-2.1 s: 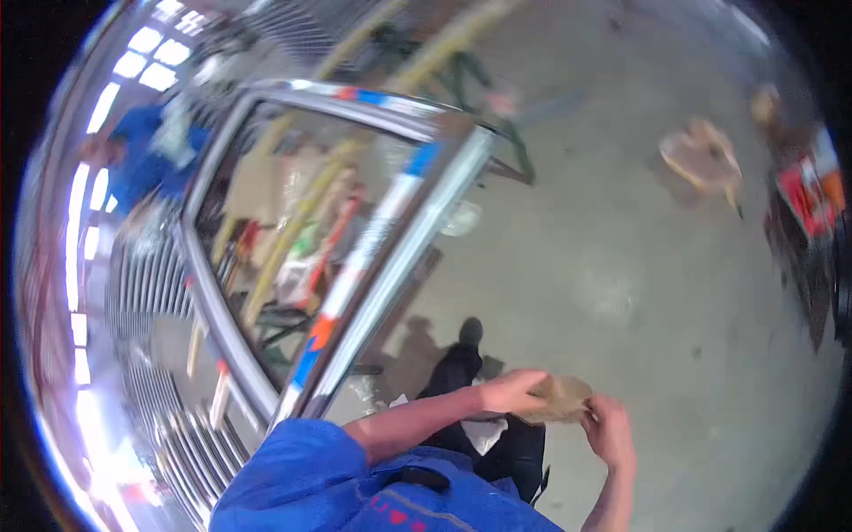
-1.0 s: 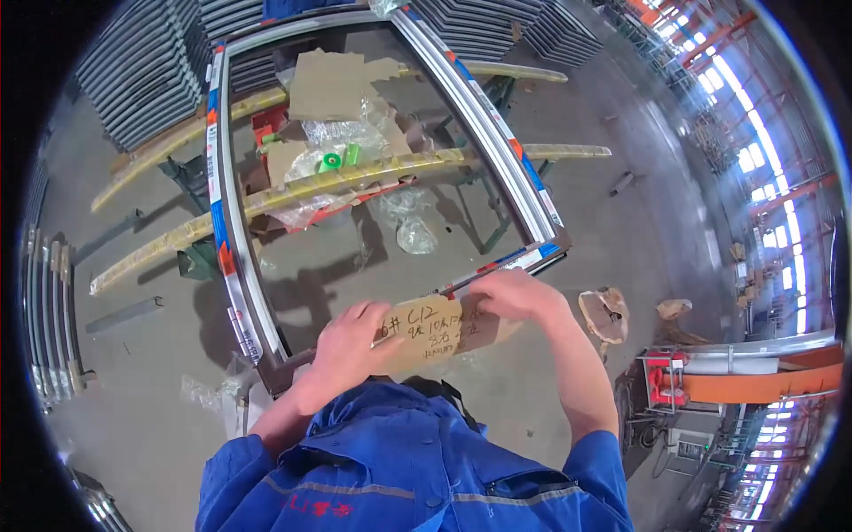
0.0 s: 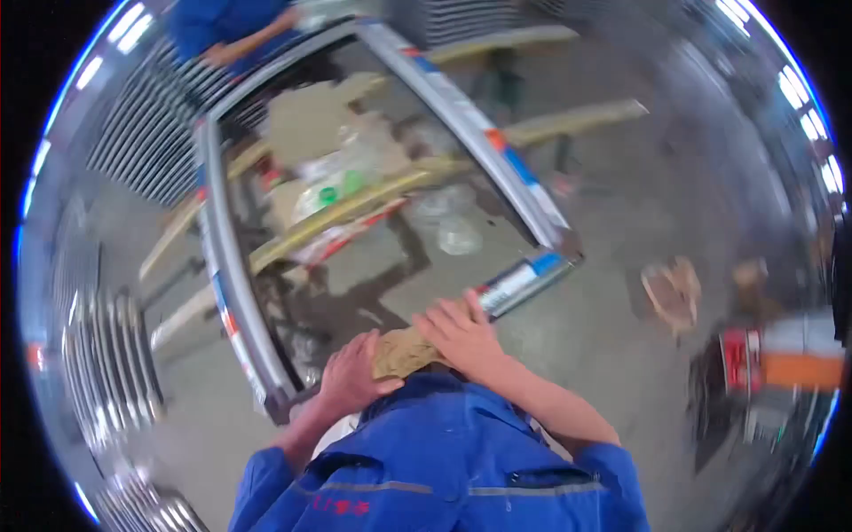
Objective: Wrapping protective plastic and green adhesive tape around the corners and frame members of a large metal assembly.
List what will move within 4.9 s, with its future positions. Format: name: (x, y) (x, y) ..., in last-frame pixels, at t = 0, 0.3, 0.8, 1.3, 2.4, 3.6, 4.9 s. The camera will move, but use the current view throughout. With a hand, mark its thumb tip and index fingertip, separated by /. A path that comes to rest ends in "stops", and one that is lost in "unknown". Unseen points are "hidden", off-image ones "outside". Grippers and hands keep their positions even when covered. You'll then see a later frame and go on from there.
brown cardboard label with handwriting: (406, 351) (423, 343) (434, 341) (411, 357) (449, 371) (433, 339) (427, 347)
green roll of clear wrapping tape: (351, 182) (351, 182) (351, 182) (351, 182) (352, 170) (435, 359) (437, 372)
left hand: (401, 388)/(386, 339) (398, 382)/(377, 334) (406, 375)/(384, 339) (348, 251)/(343, 242) (356, 179)/(347, 175) (415, 360)/(423, 345) (395, 336)/(395, 330)
right hand: (443, 354)/(420, 318) (435, 364)/(428, 334) (455, 373)/(470, 340) (437, 366)/(435, 332) (453, 374)/(440, 351) (417, 375)/(451, 336) (428, 387)/(459, 349)

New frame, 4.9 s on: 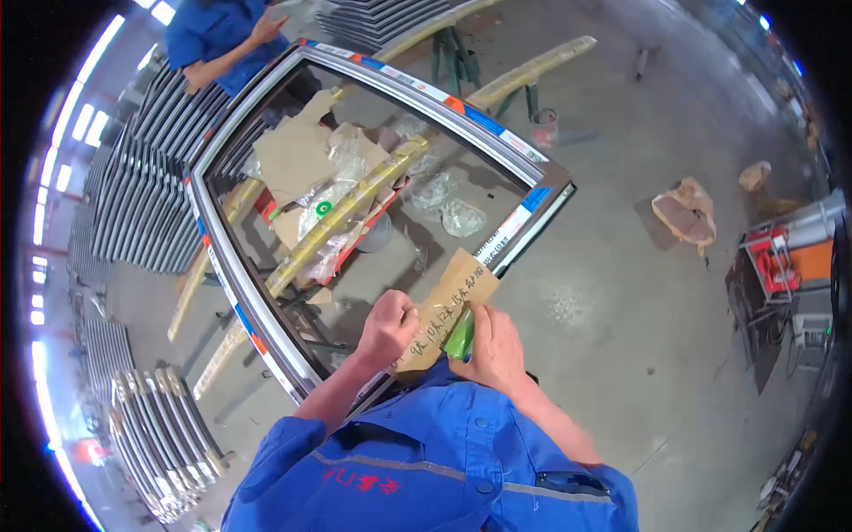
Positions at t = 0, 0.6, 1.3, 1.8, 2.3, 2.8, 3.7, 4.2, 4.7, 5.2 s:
brown cardboard label with handwriting: (443, 313) (432, 321) (470, 334) (479, 334) (427, 286) (424, 301) (446, 301) (445, 311) stops
green roll of clear wrapping tape: (461, 335) hidden hidden hidden hidden (385, 273) (433, 332) (441, 337) (471, 329) (436, 295)
left hand: (412, 313)/(410, 307) (409, 316)/(411, 293) (423, 342)/(444, 309) (471, 319)/(486, 343) (446, 285)/(477, 299) (411, 280)/(415, 282) (431, 330)/(420, 312) (434, 336)/(422, 312) (416, 339)/(416, 318) (414, 301)/(416, 298)
right hand: (458, 355)/(476, 306) (420, 342)/(428, 311) (455, 396)/(452, 391) (435, 332)/(441, 324) (443, 346)/(452, 346) (432, 327)/(442, 332) (443, 310)/(437, 328) (430, 357)/(432, 306) (461, 347)/(475, 310) (418, 323)/(423, 302)

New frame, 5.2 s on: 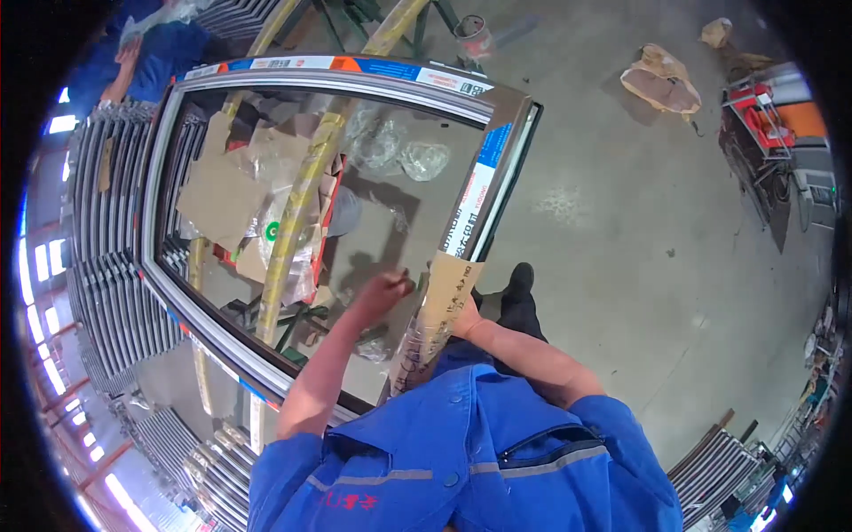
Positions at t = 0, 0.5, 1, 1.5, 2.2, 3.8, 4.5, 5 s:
green roll of clear wrapping tape: (422, 290) (377, 269) (442, 324) (440, 304) (436, 274) (417, 232) (486, 238) (487, 235)
left hand: (410, 289)/(411, 283) (381, 265)/(388, 256) (453, 315)/(443, 285) (432, 269)/(438, 264) (452, 286)/(442, 247) (441, 219)/(443, 211) (472, 245)/(438, 216) (433, 245)/(412, 222)
right hand: (423, 309)/(420, 283) (467, 306)/(472, 293) (452, 357)/(459, 289) (440, 288)/(447, 255) (447, 325)/(480, 252) (430, 270)/(456, 188) (491, 268)/(511, 207) (486, 270)/(517, 205)

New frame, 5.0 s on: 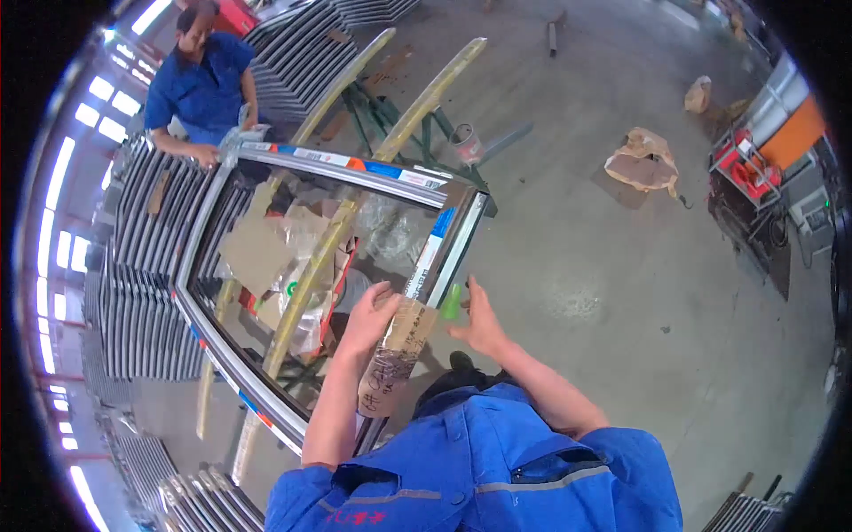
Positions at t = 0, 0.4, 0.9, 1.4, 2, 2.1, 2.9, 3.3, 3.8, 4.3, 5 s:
green roll of clear wrapping tape: (451, 301) (446, 235) stops
clear protective plastic sheet: hidden hidden hidden hidden (501, 509) (501, 509) (503, 494) (504, 509) outside outside outside
left hand: (400, 298)/(389, 284) (367, 330)/(364, 322) (333, 402)/(325, 397) (489, 451)/(482, 449) (569, 485)/(572, 480) (569, 485)/(572, 478) (583, 462)/(584, 463) (577, 466)/(578, 468) (550, 476)/(526, 489) outside (424, 523)/(422, 510)
right hand: (450, 329)/(473, 274) (471, 319)/(489, 284) (571, 335)/(579, 321) (568, 319)/(574, 320) (528, 343)/(530, 339) (521, 354)/(523, 349) (513, 435)/(500, 434) (524, 446)/(521, 443) (492, 496)/(489, 491) (398, 523)/(390, 518) (477, 480)/(473, 478)

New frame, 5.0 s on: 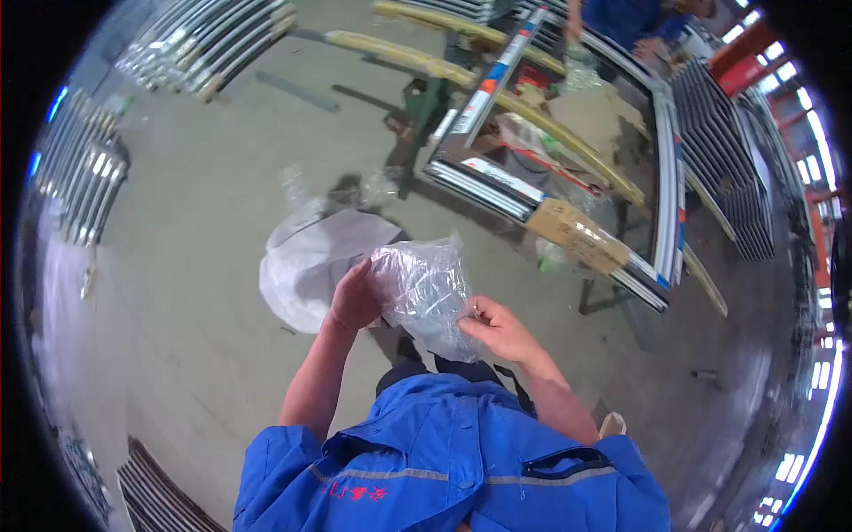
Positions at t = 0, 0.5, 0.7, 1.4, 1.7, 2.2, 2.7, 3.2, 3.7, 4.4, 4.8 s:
clear protective plastic sheet: (426, 293) (573, 289) (657, 287) (689, 293) (677, 290) (655, 283) (658, 278) (635, 271) (656, 272) (677, 282) (678, 288)
left hand: (363, 261)/(388, 259) (457, 217)/(494, 220) (579, 207)/(591, 211) (662, 234)/(656, 233) (654, 240)/(648, 234) (652, 232)/(646, 231) (653, 232)/(648, 233) (633, 220)/(616, 237) (642, 224)/(623, 232) (655, 282)/(653, 266) (665, 264)/(668, 241)
right hand: (463, 324)/(461, 319) (566, 354)/(565, 344) (617, 349)/(616, 342) (655, 323)/(650, 325) (639, 323)/(633, 327) (620, 311)/(613, 310) (647, 261)/(635, 264) (633, 253)/(620, 258) (657, 262)/(647, 260) (649, 257)/(646, 258) (654, 265)/(651, 259)

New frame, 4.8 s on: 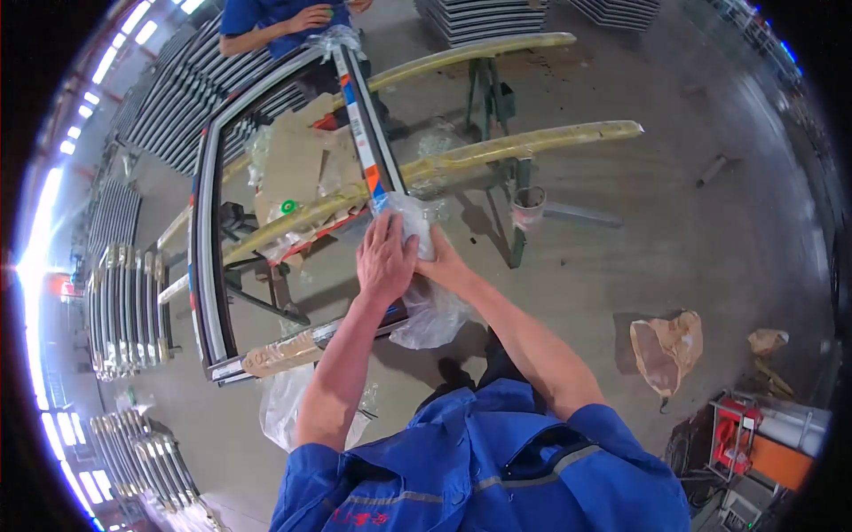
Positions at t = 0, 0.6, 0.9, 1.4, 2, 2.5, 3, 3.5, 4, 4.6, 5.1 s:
green roll of clear wrapping tape: (432, 270) (432, 270) (432, 270) (432, 270) (432, 266) (445, 385) (380, 491) outside (551, 160) (539, 197) (583, 313)
clear protective plastic sheet: (423, 273) (430, 292) stops
left hand: (408, 246)/(389, 218) (354, 340)/(341, 325) (413, 410)/(406, 405) (486, 429)/(480, 429) (465, 431)/(457, 430) (478, 437)/(470, 438) (400, 469)/(399, 455) (375, 474)/(372, 461) (270, 412)/(267, 411) (273, 346)/(272, 344) (374, 397)/(375, 384)
right hand: (401, 259)/(425, 230) (507, 332)/(517, 338) (511, 338)/(515, 330) (479, 323)/(483, 307) (447, 274)/(443, 258) (463, 377)/(462, 371) (421, 478)/(410, 466) (456, 497)/(405, 444) (564, 140)/(550, 144) (551, 179)/(556, 183) (609, 296)/(609, 286)

